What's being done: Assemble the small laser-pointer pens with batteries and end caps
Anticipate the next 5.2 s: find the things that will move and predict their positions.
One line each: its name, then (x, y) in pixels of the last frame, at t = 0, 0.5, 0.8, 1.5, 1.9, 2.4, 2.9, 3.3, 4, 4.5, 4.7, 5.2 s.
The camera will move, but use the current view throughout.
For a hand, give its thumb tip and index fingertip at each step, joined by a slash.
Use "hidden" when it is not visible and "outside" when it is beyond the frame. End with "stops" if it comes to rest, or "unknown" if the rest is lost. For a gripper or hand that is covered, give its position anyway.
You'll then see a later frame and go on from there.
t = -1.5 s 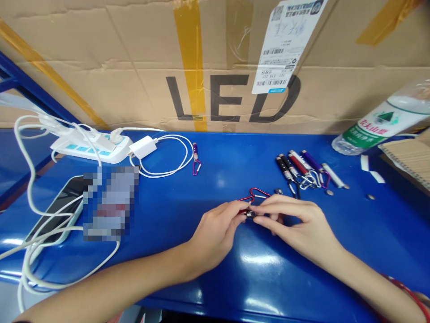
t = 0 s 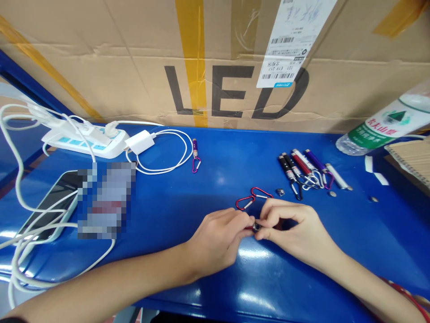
red laser-pointer pen body: (249, 227) (248, 224) (248, 223) (251, 224) (249, 223) (247, 223) (244, 217) (245, 215) (246, 217) (245, 222) stops
small silver end cap: (257, 227) (255, 224) (257, 223) (257, 224) (256, 222) (253, 222) (250, 216) (251, 215) (253, 220) (253, 226) stops
left hand: (251, 226)/(253, 235) (250, 223)/(253, 226) (251, 222)/(255, 223) (252, 223)/(261, 217) (253, 223)/(260, 214) (248, 221)/(254, 222) (244, 216)/(251, 217) (246, 211)/(248, 213) (244, 215)/(249, 219) (243, 221)/(246, 228) (246, 221)/(247, 232) (249, 222)/(250, 229)
right hand: (247, 229)/(264, 241) (247, 227)/(270, 235) (248, 226)/(270, 234) (252, 223)/(273, 234) (252, 219)/(272, 232) (248, 222)/(269, 235) (253, 220)/(250, 209) (256, 218)/(251, 211) (255, 220)/(253, 225) (258, 223)/(255, 234) (254, 225)/(259, 237) (252, 224)/(271, 238)

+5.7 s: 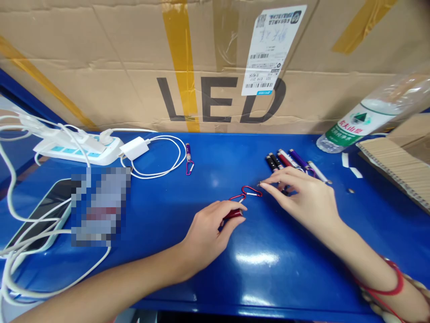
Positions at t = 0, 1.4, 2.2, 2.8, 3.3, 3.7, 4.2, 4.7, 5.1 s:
small silver end cap: hidden (248, 197) (248, 210) (244, 212) (241, 210) (245, 216) (246, 220) (246, 215) (244, 215)
left hand: (240, 215)/(246, 211) (234, 209)/(242, 208) (243, 214)/(249, 212) (240, 213)/(250, 210) (234, 209)/(244, 213) (238, 217)/(243, 221) (241, 217)/(241, 228) (242, 215)/(249, 213) (240, 215)/(247, 211)
right hand: (264, 183)/(264, 185) (251, 202)/(240, 195) (247, 215)/(248, 216) (241, 217)/(249, 222) (250, 210)/(243, 216) (250, 215)/(249, 224) (248, 215)/(249, 225) (242, 214)/(251, 223) (242, 212)/(254, 225)

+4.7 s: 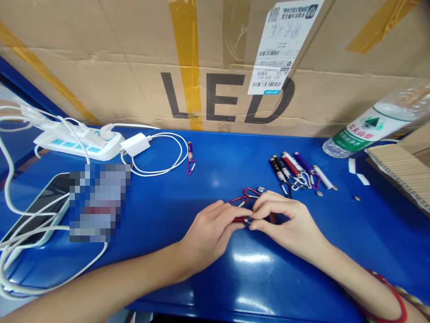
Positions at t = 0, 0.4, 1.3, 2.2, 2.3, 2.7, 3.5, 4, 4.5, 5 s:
small silver end cap: (248, 220) (245, 219) (248, 220) (249, 226) (248, 225) (247, 221) (248, 216) (246, 214) (244, 213) (243, 212)
left hand: (244, 219)/(251, 217) (242, 220)/(249, 215) (244, 221)/(251, 221) (243, 224)/(248, 229) (243, 223)/(247, 226) (241, 220)/(248, 219) (245, 219)/(250, 215) (239, 216)/(249, 213) (237, 217)/(250, 211) (235, 214)/(245, 214)
right hand: (244, 219)/(253, 227) (244, 216)/(256, 231) (254, 218)/(251, 229) (241, 225)/(253, 238) (240, 226)/(255, 237) (239, 225)/(257, 232) (248, 221)/(250, 221) (251, 215)/(243, 213) (249, 216)/(241, 208) (245, 214)/(238, 209)

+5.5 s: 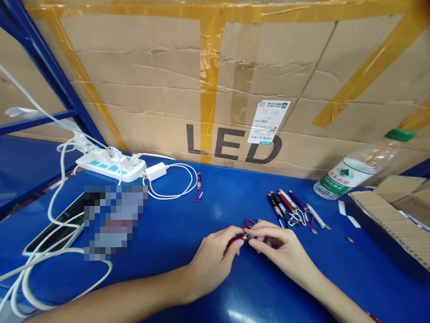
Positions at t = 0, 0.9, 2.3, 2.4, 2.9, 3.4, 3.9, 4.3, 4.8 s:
red laser-pointer pen body: (238, 237) (239, 237) (240, 251) (242, 250) (245, 250) (243, 248) (244, 247) (244, 250) (242, 252)
small silver end cap: (247, 237) (247, 238) (248, 250) (250, 249) (251, 249) (250, 246) stops
left hand: (239, 239)/(246, 246) (239, 239)/(245, 246) (239, 252)/(243, 258) (239, 249)/(243, 258) (245, 244)/(246, 258) (247, 246)/(249, 247) (243, 246)/(252, 245) (246, 251)/(255, 246) (244, 252)/(251, 250)
right hand: (247, 240)/(241, 235) (246, 244)/(244, 240) (247, 249)/(248, 260) (247, 248)/(248, 259) (247, 246)/(251, 259) (246, 245)/(263, 259) stops

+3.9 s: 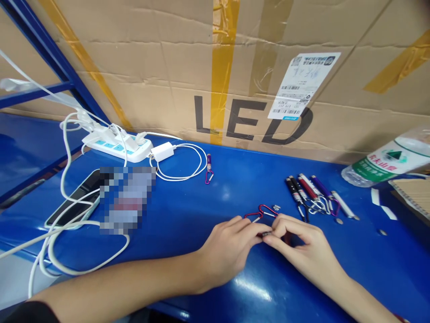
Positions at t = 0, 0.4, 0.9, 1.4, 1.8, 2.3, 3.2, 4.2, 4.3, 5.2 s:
red laser-pointer pen body: (260, 235) (260, 238) (257, 240) (258, 233) (258, 230) (259, 236) (257, 232) (257, 243) (258, 244) (259, 239)
small silver end cap: (267, 234) (267, 234) (266, 234) (266, 233) (265, 229) (265, 236) (263, 232) (266, 245) (266, 245) (265, 239)
left hand: (259, 234)/(269, 233) (263, 240)/(272, 234) (260, 240)/(268, 238) (261, 234)/(270, 232) (260, 230)/(269, 225) (263, 233)/(268, 232) (257, 230)/(263, 235) (261, 241)/(259, 251) (261, 241)/(258, 252) (262, 237)/(262, 242)
right hand: (263, 232)/(280, 249) (261, 233)/(281, 249) (259, 233)/(278, 250) (264, 233)/(273, 245) (270, 231)/(267, 234) (265, 235)/(267, 246) (265, 237)/(266, 235) (265, 245)/(273, 259) (262, 247)/(277, 261) (258, 243)/(278, 250)

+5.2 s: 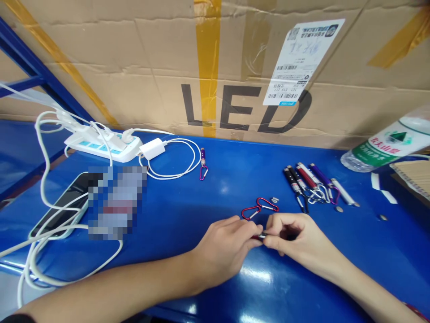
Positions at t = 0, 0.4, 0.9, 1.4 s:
left hand: (259, 235)/(260, 239) (261, 241)/(263, 247) (262, 244)/(269, 241) (261, 241)/(267, 238)

